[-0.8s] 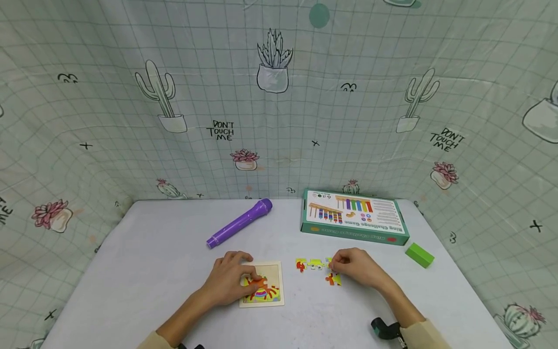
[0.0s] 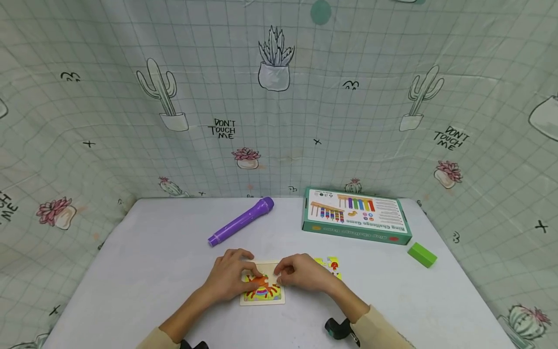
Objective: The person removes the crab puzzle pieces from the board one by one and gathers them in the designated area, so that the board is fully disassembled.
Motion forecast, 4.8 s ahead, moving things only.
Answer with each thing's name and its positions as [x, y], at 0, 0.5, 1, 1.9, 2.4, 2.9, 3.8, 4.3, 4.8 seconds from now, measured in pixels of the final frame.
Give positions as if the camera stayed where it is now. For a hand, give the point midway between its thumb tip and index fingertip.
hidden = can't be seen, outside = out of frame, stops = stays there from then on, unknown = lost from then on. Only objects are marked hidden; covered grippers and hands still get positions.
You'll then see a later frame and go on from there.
orange crab body puzzle piece: [262, 281] [262, 281] [262, 281] [262, 281] [262, 281] [261, 282] [261, 283] [266, 277] [301, 274]
right hand: [279, 276] [268, 279] [267, 277] [265, 275] [265, 274] [266, 273] [266, 273] [271, 267] [305, 265]

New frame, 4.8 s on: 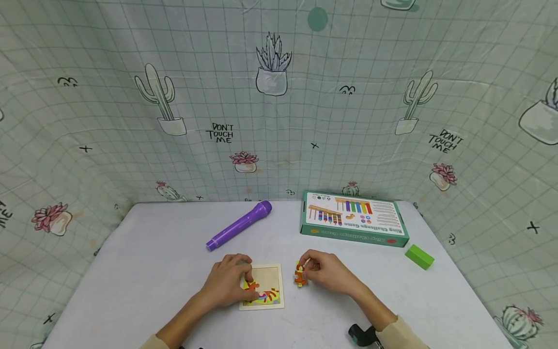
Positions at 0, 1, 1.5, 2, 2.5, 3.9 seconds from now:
orange crab body puzzle piece: [300, 277] [317, 281] stops
right hand: [304, 269] [318, 270] [319, 272] [319, 272] [319, 273] [261, 286]

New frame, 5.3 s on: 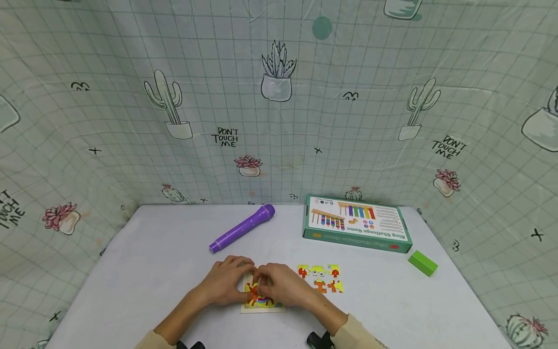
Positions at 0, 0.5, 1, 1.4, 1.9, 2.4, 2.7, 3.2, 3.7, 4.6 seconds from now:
yellow puzzle piece with crab's left side: [252, 289] [253, 289] [266, 282] [288, 280] [300, 285] [303, 285] [303, 285] [303, 286] [304, 287] hidden
right hand: [257, 285] [258, 284] [273, 276] [294, 274] [304, 278] [307, 279] [307, 279] [307, 280] [308, 280] [280, 294]

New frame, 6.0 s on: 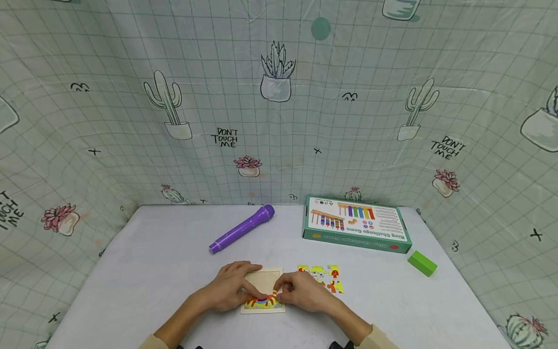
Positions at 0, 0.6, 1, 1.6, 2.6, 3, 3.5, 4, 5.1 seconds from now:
corner puzzle piece with crab's right legs: [275, 302] [276, 302] [296, 296] [334, 306] [341, 307] stops
right hand: [278, 292] [278, 292] [299, 289] [335, 296] [340, 295] [340, 296] [340, 295] [326, 288] [269, 300]

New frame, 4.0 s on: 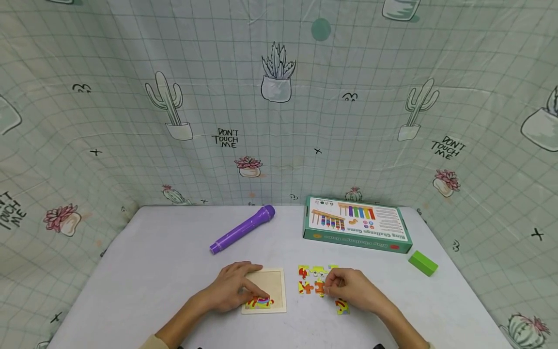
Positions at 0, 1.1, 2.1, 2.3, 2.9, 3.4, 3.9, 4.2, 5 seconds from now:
striped crab belly puzzle piece: [263, 303] [262, 303] [265, 309] [264, 309] [277, 298] [318, 306] [324, 305] [324, 306] hidden
right hand: [327, 287] [270, 300] [268, 302] [269, 305] [284, 292] [320, 297] [326, 298] [327, 298] [280, 295]

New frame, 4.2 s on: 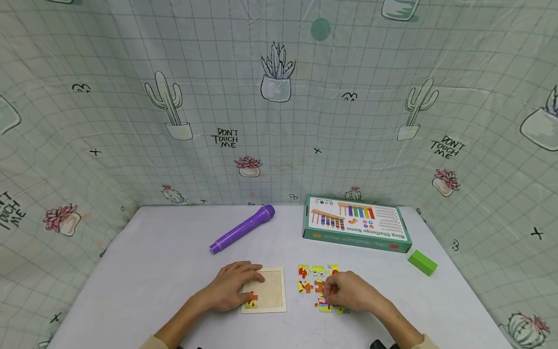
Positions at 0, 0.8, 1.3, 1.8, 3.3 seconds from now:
corner puzzle piece with crab's left legs: [251, 302] [251, 302] [252, 301] [252, 301] [303, 303]
right hand: [327, 298] [280, 294] [260, 299] [256, 298] [304, 292]

